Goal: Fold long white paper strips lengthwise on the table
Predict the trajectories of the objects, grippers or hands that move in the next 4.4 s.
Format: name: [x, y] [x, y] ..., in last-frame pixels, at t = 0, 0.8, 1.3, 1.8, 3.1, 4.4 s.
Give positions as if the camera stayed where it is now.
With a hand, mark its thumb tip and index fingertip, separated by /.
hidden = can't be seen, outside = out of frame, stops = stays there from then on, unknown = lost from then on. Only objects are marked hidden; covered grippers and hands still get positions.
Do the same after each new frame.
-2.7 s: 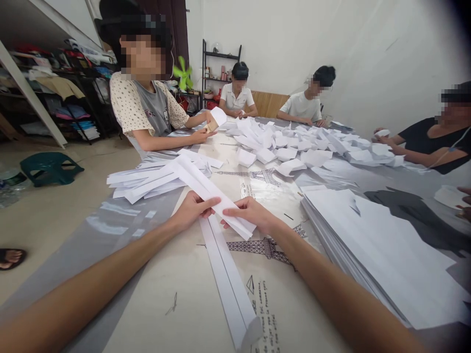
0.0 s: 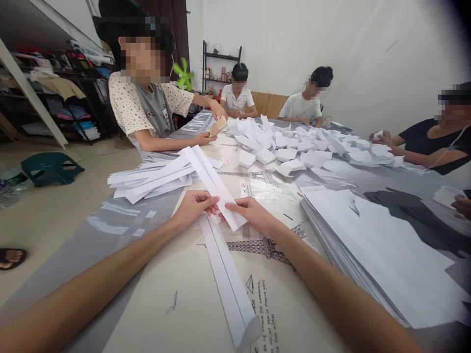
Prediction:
long white paper strip: [214, 186] [214, 187] [216, 188] [219, 191] [216, 196] [212, 188]

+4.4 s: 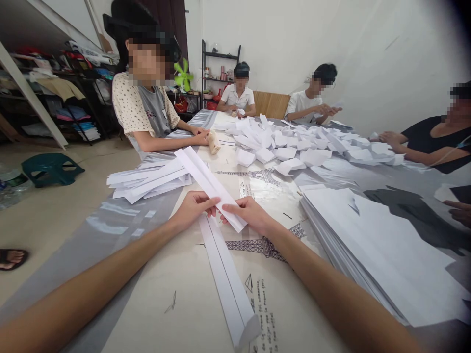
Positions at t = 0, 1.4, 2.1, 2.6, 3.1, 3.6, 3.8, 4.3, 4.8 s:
long white paper strip: [210, 187] [206, 180] [204, 178] [204, 179] [199, 177] [190, 178] [192, 180] [199, 187] [206, 195]
left hand: [221, 199]/[217, 208] [221, 200]/[212, 212] [220, 197]/[213, 210] [219, 195]/[212, 208] [219, 197]/[212, 210] [214, 191]/[203, 206] [206, 184]/[199, 200] [207, 185]/[202, 198] [207, 184]/[202, 195]
right hand: [223, 207]/[222, 216] [225, 205]/[221, 215] [224, 205]/[221, 214] [226, 203]/[222, 213] [225, 203]/[222, 213] [224, 206]/[224, 218] [224, 207]/[226, 220] [222, 215]/[221, 218] [222, 217]/[226, 221]

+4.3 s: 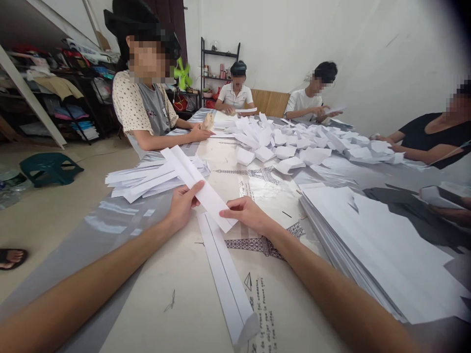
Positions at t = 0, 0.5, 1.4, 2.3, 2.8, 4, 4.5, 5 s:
long white paper strip: [198, 186] [204, 194] [207, 199] [219, 204] [216, 201] [207, 200] [212, 199] [215, 190]
left hand: [206, 184]/[201, 197] [206, 183]/[201, 194] [198, 177]/[202, 182] [220, 198]/[214, 208] [215, 192]/[209, 205] [191, 175]/[185, 183] [188, 175]/[180, 182] [183, 175]/[180, 179]
right hand: [221, 214]/[220, 217] [221, 215]/[225, 220] [221, 219]/[226, 224] [222, 209]/[223, 213] [221, 213]/[223, 218] [229, 235]/[240, 234] [231, 220]/[230, 221] [243, 201]/[243, 201]

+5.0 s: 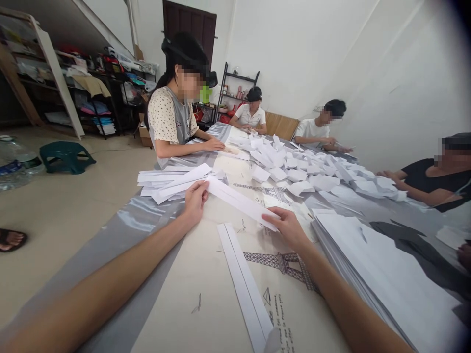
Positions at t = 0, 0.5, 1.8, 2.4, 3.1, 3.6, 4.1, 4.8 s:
long white paper strip: [238, 201] [247, 216] [258, 246] [265, 257] [270, 259] [266, 260] [263, 260] [268, 258]
left hand: [212, 183]/[207, 186] [222, 187]/[216, 186] [241, 207]/[234, 216] [244, 203]/[239, 215] [243, 206]/[240, 200] stops
right hand: [264, 215]/[262, 215] [269, 236]/[261, 224] [242, 210]/[241, 208] [245, 209]/[245, 215] [244, 210]/[242, 215] [242, 209]/[238, 220] [241, 214]/[238, 221] [243, 215]/[236, 220]

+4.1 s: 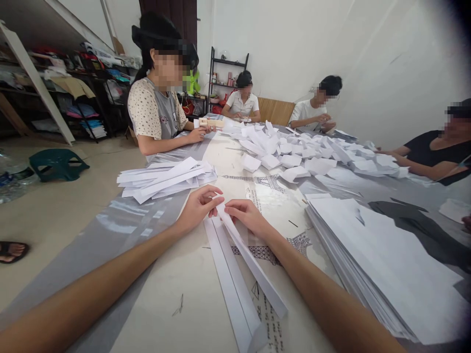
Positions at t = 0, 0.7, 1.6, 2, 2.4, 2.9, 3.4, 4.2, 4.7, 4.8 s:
long white paper strip: [249, 255] [254, 253] [247, 245] [244, 237] [243, 237] [239, 233] [234, 228] [231, 219] stops
left hand: [225, 199]/[222, 196] [225, 196]/[223, 196] [222, 195]/[220, 191] [218, 193]/[216, 188] [225, 200]/[217, 209] [219, 196]/[211, 205] [221, 199]/[211, 211] [219, 195]/[217, 198] stops
right hand: [225, 209]/[223, 216] [227, 209]/[221, 215] [224, 210]/[224, 218] [224, 210]/[224, 219] [226, 209]/[223, 219] [226, 213]/[223, 219] [224, 215]/[223, 221] [225, 214]/[222, 221] [226, 219]/[225, 225] [226, 220]/[227, 228]

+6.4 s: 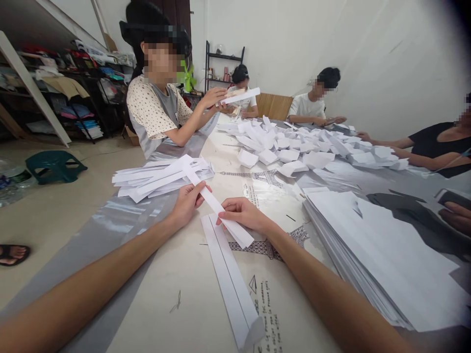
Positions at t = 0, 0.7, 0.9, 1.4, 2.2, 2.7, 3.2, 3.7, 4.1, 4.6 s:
long white paper strip: [214, 203] [211, 197] [209, 195] [207, 192] [199, 186] stops
left hand: [207, 181]/[210, 192] [219, 197]/[218, 202] [222, 202]/[221, 206] [220, 199]/[219, 202] [221, 201]/[212, 212] [218, 199]/[220, 199] [215, 194]/[216, 196] [211, 183]/[215, 195] [208, 181]/[214, 192] [204, 178]/[212, 190]
right hand: [220, 215]/[219, 216] [219, 213]/[220, 219] [219, 212]/[219, 218] [220, 210]/[221, 219] [223, 202]/[220, 217] [223, 203]/[218, 216] [221, 209]/[220, 219] [220, 211]/[218, 219] [221, 211]/[220, 218] [220, 218]/[220, 223]

